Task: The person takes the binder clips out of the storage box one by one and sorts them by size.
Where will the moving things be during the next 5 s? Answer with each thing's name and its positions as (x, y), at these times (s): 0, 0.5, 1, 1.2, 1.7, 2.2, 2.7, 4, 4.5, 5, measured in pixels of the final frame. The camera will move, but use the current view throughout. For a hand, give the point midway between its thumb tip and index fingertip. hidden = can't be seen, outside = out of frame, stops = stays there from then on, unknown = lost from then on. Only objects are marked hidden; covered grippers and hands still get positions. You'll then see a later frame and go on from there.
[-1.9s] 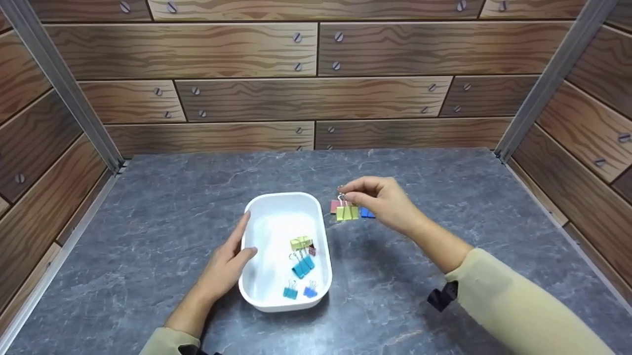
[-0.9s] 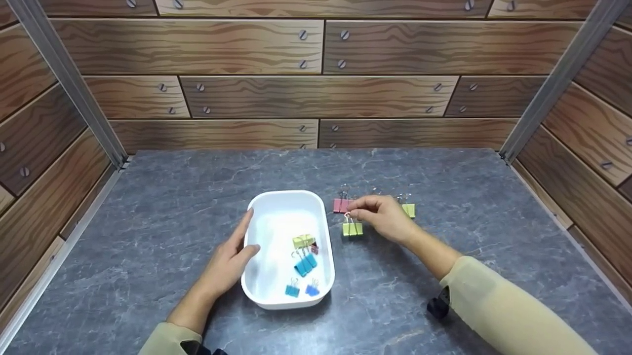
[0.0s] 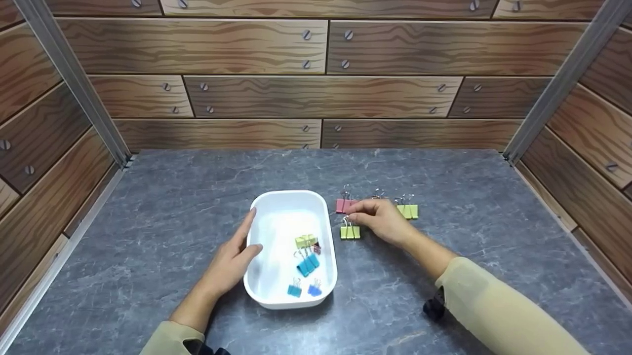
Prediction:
right hand: (356, 220) (361, 218) (355, 204) (342, 208) (313, 223) (306, 241) (305, 249) stops

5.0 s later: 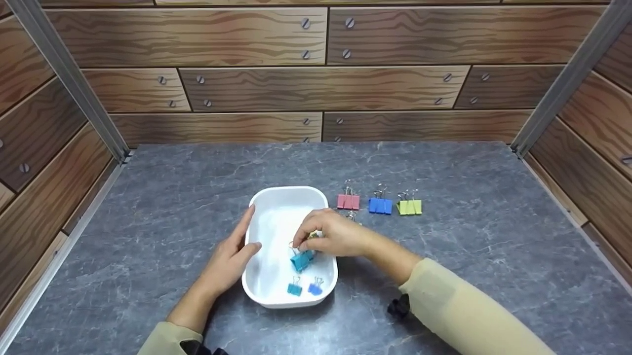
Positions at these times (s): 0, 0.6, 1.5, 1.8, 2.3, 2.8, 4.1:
medium teal binder clip: (302, 259) (297, 239) (354, 209) (374, 211) (384, 221) (385, 228) (384, 230)
right hand: (308, 251) (308, 227) (366, 198) (384, 201) (394, 212) (392, 218) (392, 218)

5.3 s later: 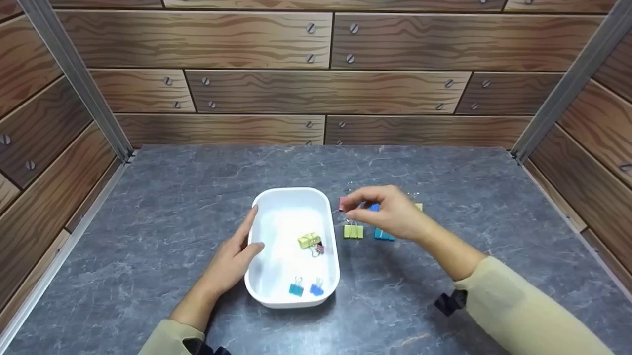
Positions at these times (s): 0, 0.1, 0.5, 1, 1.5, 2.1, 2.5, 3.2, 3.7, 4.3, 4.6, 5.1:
medium yellow binder clip: (308, 241) (308, 241) (308, 241) (308, 241) (307, 241) (308, 240) (307, 239) (305, 240) (306, 243) (304, 234) (313, 222) (357, 207)
right hand: (352, 215) (348, 217) (323, 230) (322, 238) (319, 243) (320, 243) (319, 243) (314, 236) (314, 236) (312, 226) (322, 213) (362, 196)

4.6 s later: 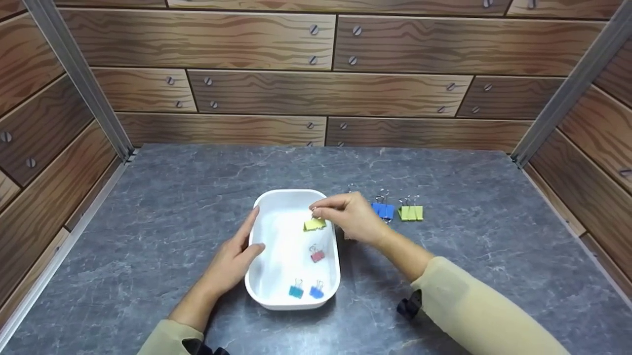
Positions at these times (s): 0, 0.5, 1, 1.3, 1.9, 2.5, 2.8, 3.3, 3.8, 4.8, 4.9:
medium yellow binder clip: (314, 224) (358, 209) (399, 211) (413, 219) (421, 235) stops
right hand: (322, 215) (363, 198) (403, 199) (417, 207) (422, 221) (423, 223) (423, 224) (422, 225) (423, 224) (412, 208) (402, 210)

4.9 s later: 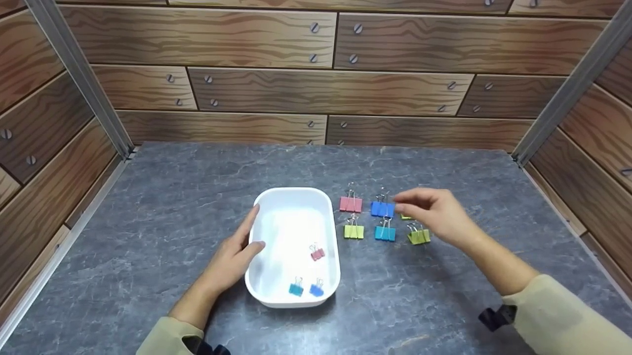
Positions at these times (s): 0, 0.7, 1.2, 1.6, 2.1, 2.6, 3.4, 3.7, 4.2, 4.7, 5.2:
small teal binder clip: (295, 289) (295, 289) (295, 289) (295, 289) (295, 289) (295, 289) (299, 290) (300, 289) (298, 276) (295, 263) (331, 233)
right hand: (402, 209) (325, 242) (308, 264) (306, 272) (307, 281) stops

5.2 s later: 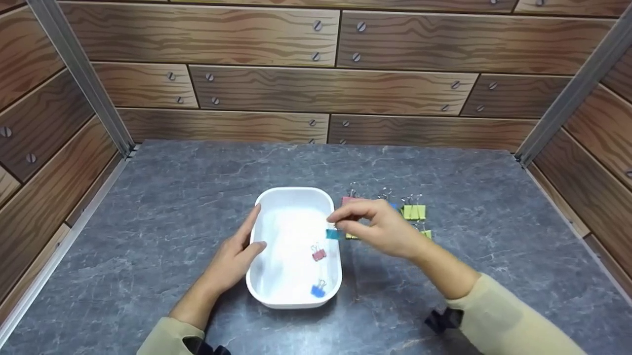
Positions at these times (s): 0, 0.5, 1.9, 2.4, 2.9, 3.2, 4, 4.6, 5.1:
small teal binder clip: (333, 234) (360, 235) (358, 255) (357, 258) (356, 258) (357, 259) (356, 259) hidden hidden
right hand: (342, 228) (367, 229) (363, 248) (362, 250) (362, 251) (363, 249) (345, 243) (321, 269) (323, 282)

